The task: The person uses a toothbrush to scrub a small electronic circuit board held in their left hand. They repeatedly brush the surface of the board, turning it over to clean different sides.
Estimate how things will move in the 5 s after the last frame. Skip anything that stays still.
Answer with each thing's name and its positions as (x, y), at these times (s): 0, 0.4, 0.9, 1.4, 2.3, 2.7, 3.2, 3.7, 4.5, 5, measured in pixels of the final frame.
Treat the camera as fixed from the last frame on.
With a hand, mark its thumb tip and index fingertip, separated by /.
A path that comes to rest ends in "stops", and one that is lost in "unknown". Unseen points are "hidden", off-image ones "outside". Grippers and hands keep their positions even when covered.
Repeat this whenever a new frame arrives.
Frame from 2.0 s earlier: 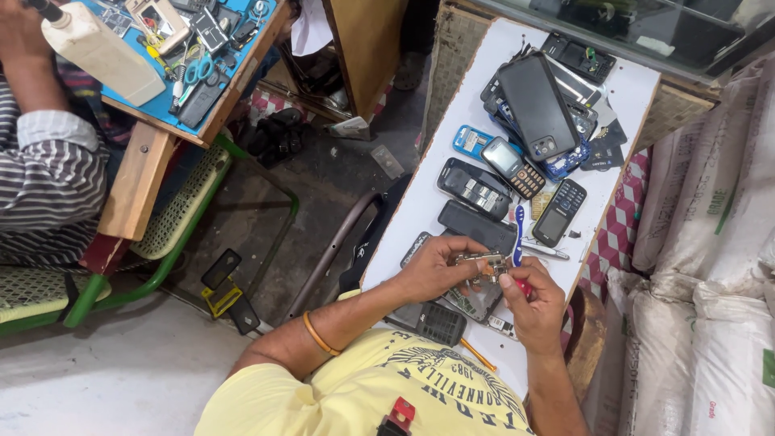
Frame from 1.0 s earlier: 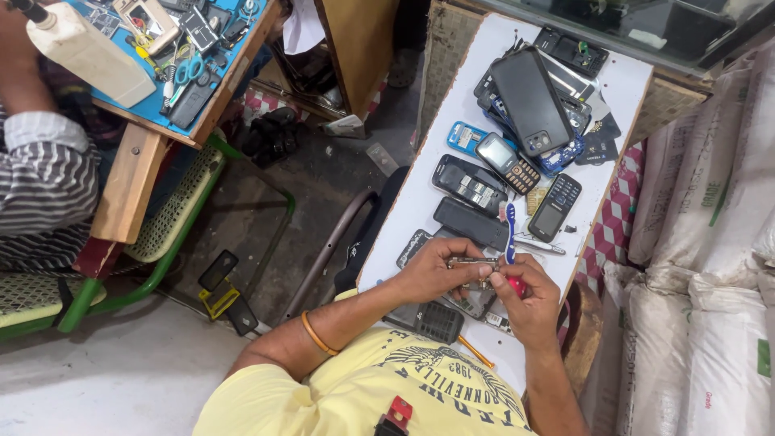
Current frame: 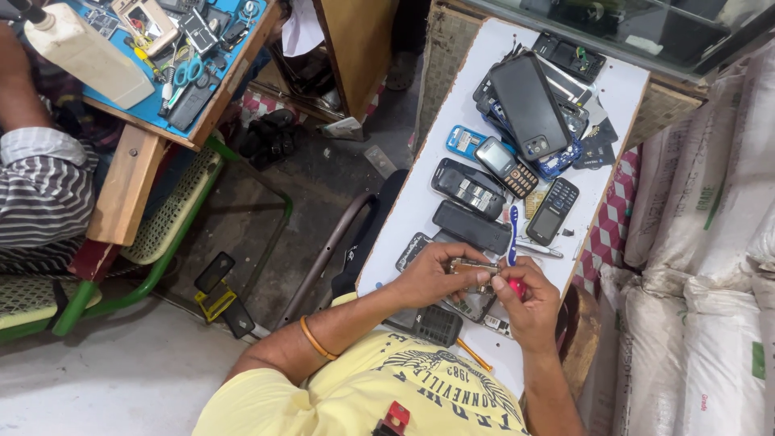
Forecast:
blue and pink toothbrush: (511, 252) (508, 253) (513, 254) (514, 251) (505, 251) (509, 250) (524, 249) (523, 248) (535, 249) (532, 252)
left hand: (483, 275)/(490, 267) (482, 276)/(488, 270) (485, 279)/(486, 275) (487, 279)/(490, 268) (476, 271)/(476, 267) (479, 272)/(480, 268) (472, 291)/(489, 247) (472, 290)/(488, 248) (466, 253)/(468, 256) (466, 252)/(467, 256)
right hand: (496, 281)/(498, 279) (494, 281)/(495, 279) (497, 282)/(499, 281) (499, 280)/(500, 281) (463, 305)/(484, 259) (465, 299)/(486, 259) (477, 295)/(500, 261) (478, 294)/(500, 258) (477, 282)/(509, 253) (475, 284)/(505, 255)

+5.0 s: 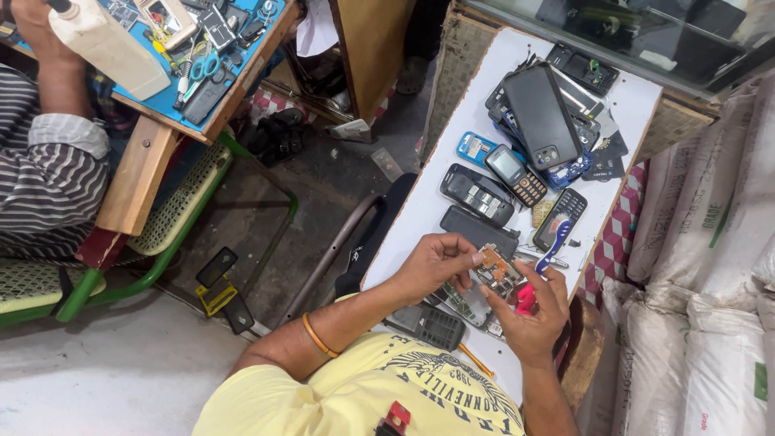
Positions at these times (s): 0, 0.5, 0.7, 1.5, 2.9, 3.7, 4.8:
small circuit board with copper patch: (498, 271) (495, 273) (495, 272) (495, 279) (489, 284) (491, 281) (513, 270)
blue and pink toothbrush: (544, 262) (540, 261) (539, 260) (532, 259) (533, 263) (532, 262) (561, 262)
left hand: (477, 258)/(477, 262) (477, 258)/(475, 262) (477, 257)/(475, 262) (480, 255)/(474, 265) (477, 249)/(498, 274) (471, 243)/(494, 272) (479, 296)/(479, 275)
right hand: (485, 290)/(517, 263) (482, 292)/(513, 263) (481, 292)/(512, 263) (477, 296)/(506, 264) (479, 307)/(509, 271) (489, 310)/(509, 270) (512, 299)/(537, 265)

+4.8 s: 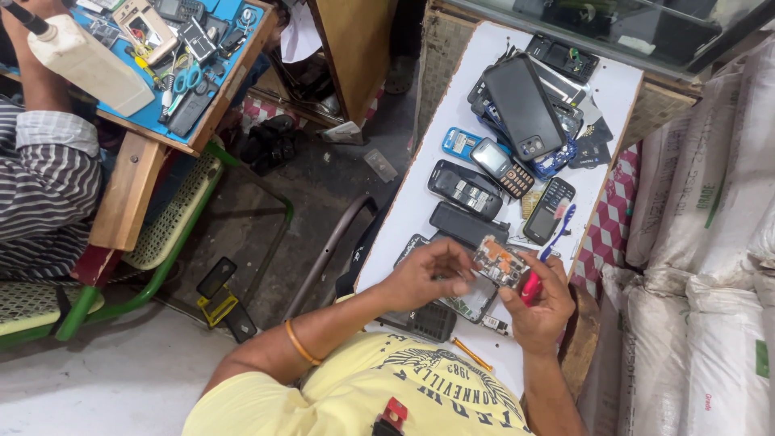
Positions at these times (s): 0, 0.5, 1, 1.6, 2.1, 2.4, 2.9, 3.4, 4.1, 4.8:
small circuit board with copper patch: (499, 262) (506, 257) (509, 252) (513, 255) (509, 257) (508, 257) (512, 254) (521, 251) (521, 251) (529, 253)
blue and pink toothbrush: (546, 251) (552, 248) (555, 242) (558, 245) (555, 247) (557, 246) (558, 246) (567, 247) (566, 247) (576, 251)
black phone front housing with keypad grid: (426, 321) (426, 321) (426, 321) (427, 310) (483, 256) (471, 242) stops
black phone back cover: (469, 225) (469, 225) (469, 225) (469, 225) (469, 225) (469, 225) (469, 225) (469, 225) (483, 220) (500, 164)
dark rounded phone body: hidden hidden hidden hidden (416, 312) (427, 318) (439, 294) (441, 298) (437, 265) (437, 265)
left hand: (465, 290)/(467, 269) (426, 344)/(445, 310) (407, 325)/(431, 293) (402, 319)/(429, 284) (447, 269)/(469, 241) (431, 318)/(449, 291) (432, 300)/(447, 276) (433, 323)/(450, 297) (456, 255)/(468, 227) (468, 172)/(479, 160)
right hand: (499, 290)/(523, 256) (511, 288)/(533, 255) (512, 283)/(535, 252) (513, 284)/(539, 252) (509, 285)/(533, 252) (509, 287)/(533, 255) (511, 284)/(533, 249) (520, 284)/(542, 249) (519, 284)/(542, 249) (529, 286)/(551, 252)

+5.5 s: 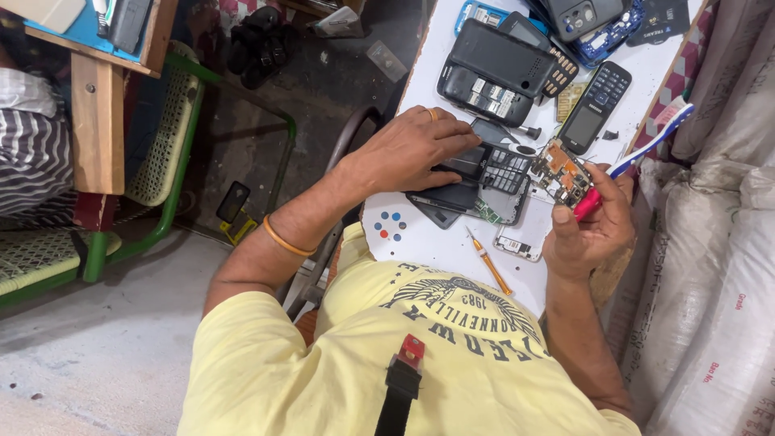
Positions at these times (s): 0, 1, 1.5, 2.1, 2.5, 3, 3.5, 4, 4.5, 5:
black phone front housing with keypad grid: (487, 165) (501, 60) stops
dark rounded phone body: (442, 194) (443, 183) (461, 176) (453, 171) (451, 171) (454, 168) (456, 175) stops
left hand: (455, 181)/(477, 140) (426, 202)/(442, 157) (448, 236)/(458, 216) (464, 244)/(462, 236) (465, 236)/(459, 231) (462, 237)/(459, 227) (465, 238)/(463, 236) (463, 236)/(470, 232) (460, 234)/(473, 230) (470, 230)/(469, 224)
right hand: (560, 213)/(588, 169) (561, 209)/(586, 167) (560, 209)/(586, 165) (556, 207)/(584, 163) (552, 208)/(582, 163) (558, 204)/(587, 161) (552, 205)/(583, 164) (559, 199)/(588, 161) (561, 198)/(591, 160) (554, 199)/(584, 160)

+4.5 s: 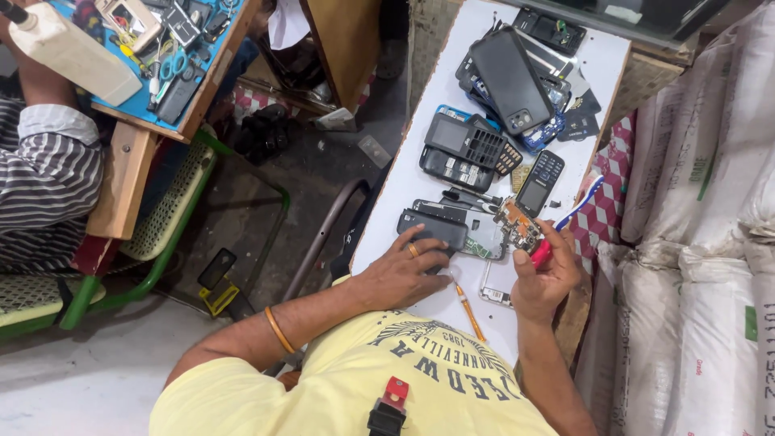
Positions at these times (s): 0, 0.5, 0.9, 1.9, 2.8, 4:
small circuit board with copper patch: (518, 225) (514, 224) (515, 225) (520, 227) (522, 223) (502, 225)
left hand: (435, 286)/(446, 283) (443, 283)/(442, 277) (438, 284)/(441, 279) (432, 243)/(431, 239) (450, 155)/(452, 148) (427, 201)/(414, 160)
right hand: (518, 252)/(539, 222) (512, 253)/(534, 223) (515, 252)/(537, 222) (519, 253)/(541, 222) (520, 253)/(540, 220) (500, 252)/(525, 222)

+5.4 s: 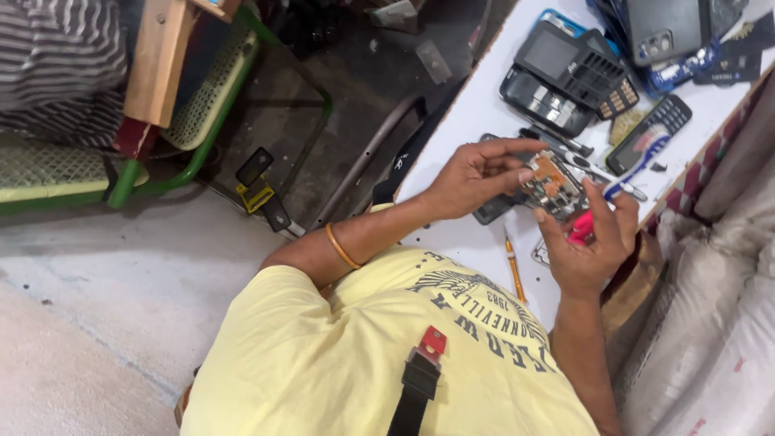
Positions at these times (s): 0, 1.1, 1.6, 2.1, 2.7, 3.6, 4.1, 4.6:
left hand: (525, 177)/(542, 145) (520, 175)/(525, 177) (521, 176)/(520, 182) (524, 178)/(522, 182) (520, 129)/(521, 113) outside/(537, 405) (371, 434)/(512, 394) (520, 260)/(503, 249)
right hand: (532, 213)/(586, 183) (523, 218)/(570, 188) (524, 217)/(574, 186) (524, 217)/(573, 186) (536, 216)/(589, 191) (552, 236)/(584, 197) (534, 221)/(582, 192) (537, 223)/(585, 195)

